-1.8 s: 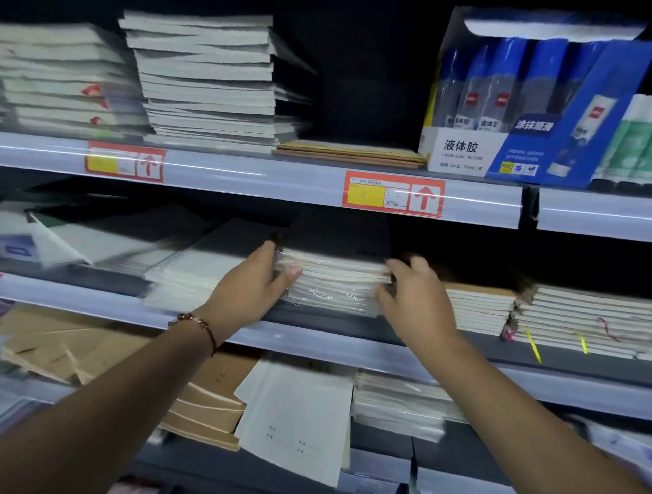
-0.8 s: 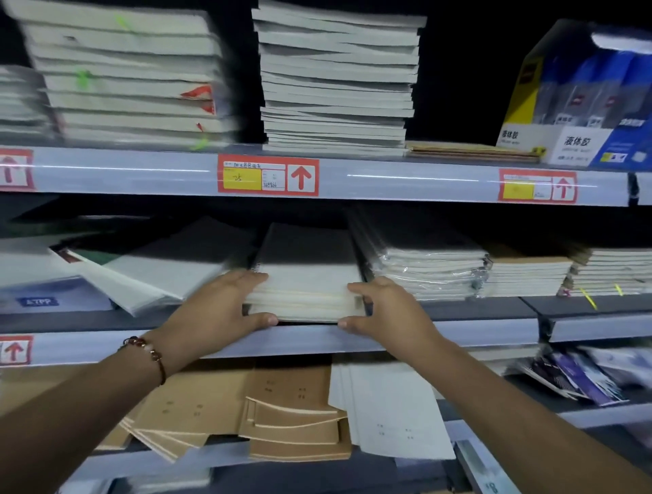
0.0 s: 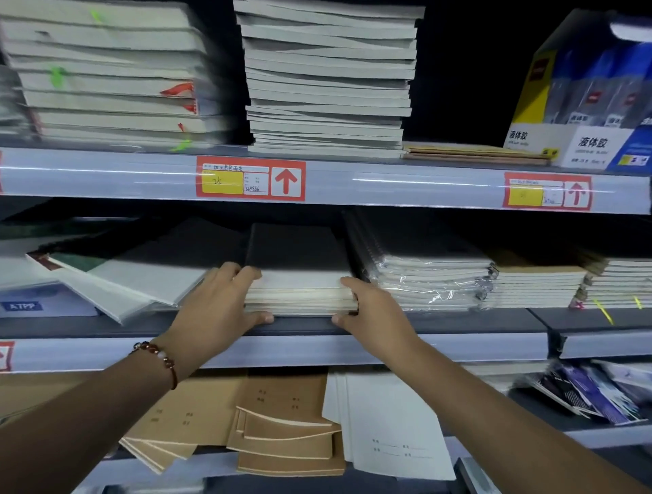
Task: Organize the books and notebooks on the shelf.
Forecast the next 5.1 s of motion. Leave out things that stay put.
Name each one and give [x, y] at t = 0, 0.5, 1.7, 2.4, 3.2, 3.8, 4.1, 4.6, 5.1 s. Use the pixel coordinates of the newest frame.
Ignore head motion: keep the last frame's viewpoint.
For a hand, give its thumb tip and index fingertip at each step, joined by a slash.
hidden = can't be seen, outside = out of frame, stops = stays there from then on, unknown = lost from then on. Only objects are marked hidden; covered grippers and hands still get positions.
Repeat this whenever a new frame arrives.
bunch of white notebooks with green trim: [148, 267] [148, 267] [148, 267] [148, 267] [173, 268] [200, 269] [209, 268] [196, 259] [186, 264]
white notebook with green band: [25, 257] [25, 257] [25, 257] [25, 257] [25, 257] [25, 257] [25, 257] [39, 253] [146, 251]
left hand: [275, 314]/[260, 272] [273, 298]/[259, 269] [280, 308]/[262, 275] [282, 302]/[264, 273] [68, 271]/[47, 262] [92, 303]/[90, 285] [133, 309]/[111, 289] [28, 306]/[27, 282] [151, 319]/[157, 314]
right hand: [334, 313]/[342, 274] [330, 298]/[338, 275] [326, 305]/[342, 271] [335, 300]/[345, 267] [169, 295]/[176, 291] [213, 289]/[219, 265] [209, 272]/[238, 258] [202, 282]/[205, 255] [193, 290]/[202, 262]

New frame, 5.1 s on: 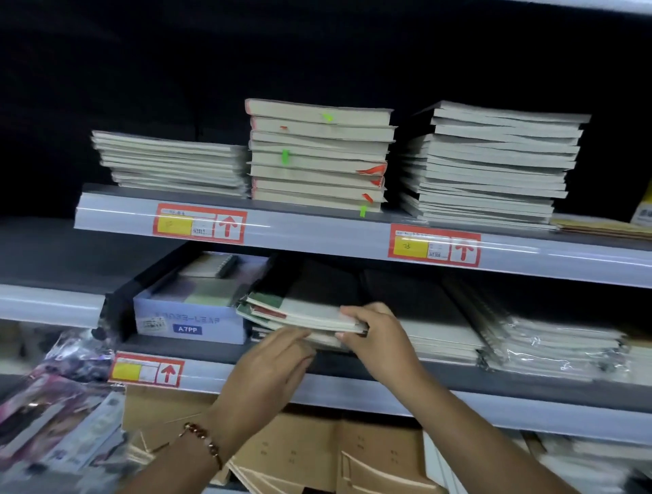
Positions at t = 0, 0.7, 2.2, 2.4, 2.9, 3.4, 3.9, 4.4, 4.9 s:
white notebook with green band: [306, 293] [313, 296] [319, 293] [318, 292] [315, 291] [308, 291] [303, 292] [301, 297] [301, 297]
stack of tan kraft notebooks: [290, 453] [290, 453] [290, 453] [290, 453] [290, 453] [290, 453] [290, 453] [290, 453] [286, 434]
left hand: [308, 356]/[308, 351] [297, 334]/[257, 293] [289, 329]/[276, 300] [289, 329]/[277, 302] [279, 331]/[280, 298] [262, 314]/[253, 300] [263, 319]/[252, 301] [241, 345]/[241, 308] [129, 481]/[136, 434]
right hand: [337, 332]/[340, 306] [342, 353]/[347, 313] [335, 342]/[360, 311] [345, 342]/[361, 313] [344, 335]/[343, 309] [357, 326]/[360, 329] [350, 331]/[356, 328] [345, 356]/[354, 318] [254, 482]/[255, 439]

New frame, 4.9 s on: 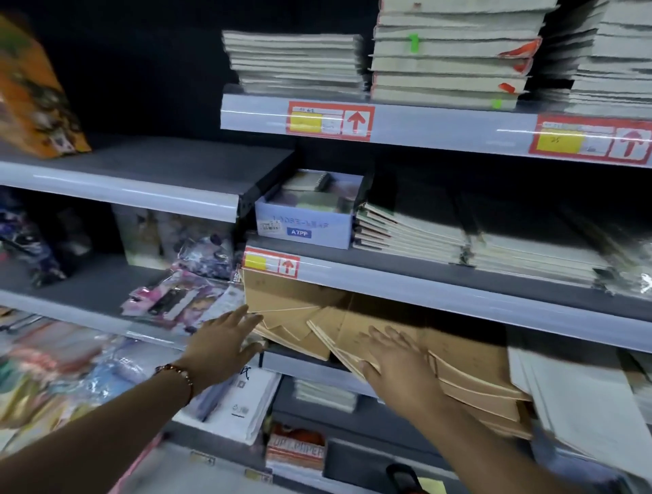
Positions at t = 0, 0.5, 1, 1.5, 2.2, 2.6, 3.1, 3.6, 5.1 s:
stack of tan kraft notebooks: [290, 314] [287, 307] [291, 310] [294, 310] [289, 313] [286, 329] [287, 327] [289, 328] [300, 327]
stack of tan kraft notebooks: [375, 331] [380, 338] [383, 343] stops
left hand: [263, 341]/[261, 312] [257, 356]/[268, 322] [249, 340]/[265, 323] [251, 342]/[269, 322] [251, 350]/[276, 325] [264, 348]/[274, 329] [252, 323]/[238, 271] [251, 302]/[251, 286] [288, 332]/[289, 303]
right hand: [360, 355]/[357, 326] [314, 334]/[308, 307] [341, 375]/[329, 353] [331, 381]/[334, 367] [321, 369]/[323, 357] [314, 366]/[320, 364] [313, 350]/[318, 337] [311, 351]/[320, 346] [320, 344]/[331, 327]

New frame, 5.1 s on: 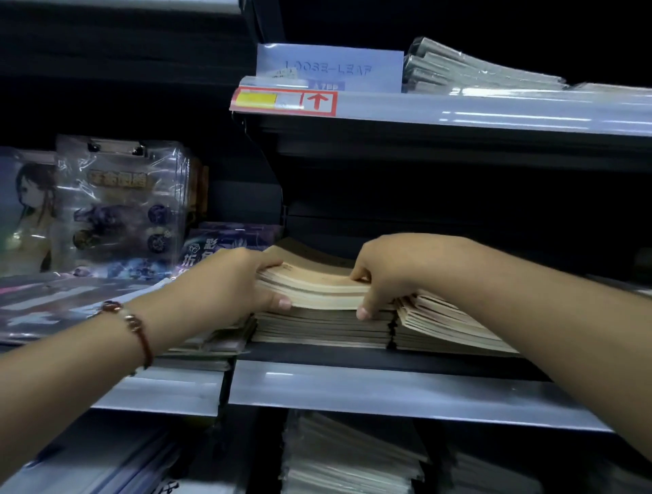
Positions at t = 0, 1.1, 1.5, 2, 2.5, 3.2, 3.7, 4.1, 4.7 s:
stack of tan kraft notebooks: [448, 321] [448, 321] [448, 321] [500, 311] [501, 311] [490, 314] [468, 310] [466, 316] [462, 313]
left hand: [292, 303]/[292, 257] [310, 266]/[302, 272] [296, 270]/[264, 261] [508, 353]/[487, 296] [499, 341]/[471, 296] [471, 327]/[438, 290] [446, 312]/[443, 286] [448, 300]/[434, 288] [448, 313]/[434, 285]
right hand: [355, 320]/[367, 299] [341, 309]/[346, 279] [344, 298]/[345, 280] [528, 338]/[509, 293] [584, 352]/[541, 304] [563, 339]/[543, 298] [484, 321]/[464, 288] [477, 319]/[468, 283] [498, 265]/[475, 268]

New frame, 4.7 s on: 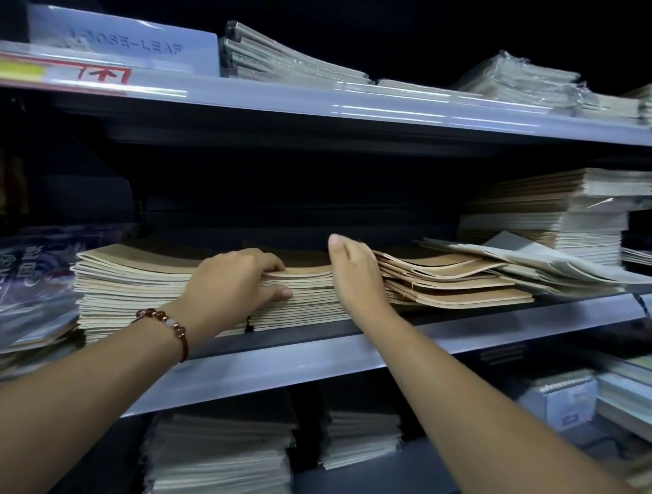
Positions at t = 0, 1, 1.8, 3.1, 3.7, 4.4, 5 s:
stack of tan kraft notebooks: [301, 285] [290, 287] [283, 288] [286, 288] [292, 284] stops
stack of dark brown notebooks: [448, 277] [448, 277] [448, 277] [448, 277] [438, 281] [476, 262] [492, 276]
left hand: [295, 288]/[286, 264] [241, 278]/[258, 248] [267, 263]/[263, 255] [278, 298]/[250, 250] [449, 298]/[407, 233] [450, 293]/[410, 255] [451, 296]/[418, 252]
right hand: [333, 238]/[321, 244] [328, 272]/[321, 260] [301, 268]/[311, 267] [322, 279]/[320, 252] [465, 293]/[472, 263] [485, 298]/[493, 257] [476, 298]/[491, 256]

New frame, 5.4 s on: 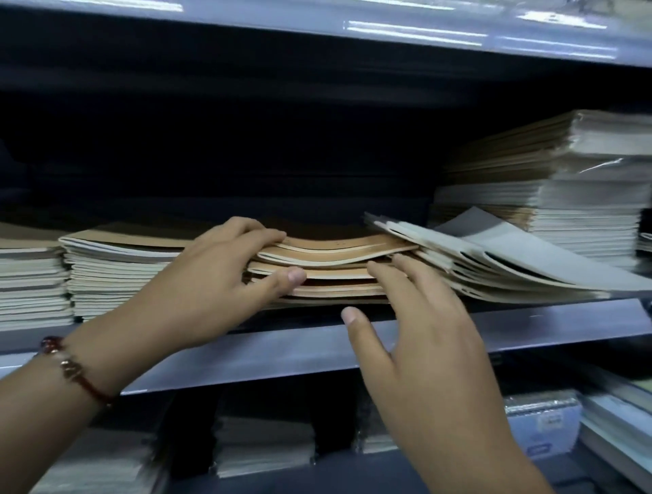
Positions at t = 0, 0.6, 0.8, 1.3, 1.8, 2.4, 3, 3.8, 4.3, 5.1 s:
stack of dark brown notebooks: [331, 265] [314, 262] [312, 262] [337, 262] [350, 259] [350, 264] [339, 267] [331, 266] [331, 266] [321, 265]
left hand: [303, 267]/[288, 229] [297, 257]/[286, 233] [295, 255]/[284, 233] [327, 286]/[315, 241] [324, 280]/[307, 248] [333, 286]/[311, 233] [334, 288]/[300, 244] [302, 276]/[303, 230] [311, 267]/[298, 221] [293, 249]/[284, 238]
right hand: [344, 305]/[362, 250] [356, 267]/[342, 239] [354, 267]/[339, 241] [344, 313]/[353, 246] [315, 352]/[349, 281] [350, 356]/[365, 276] [350, 312]/[367, 273] [366, 297]/[386, 261] [356, 304]/[382, 265] [324, 303]/[355, 244]

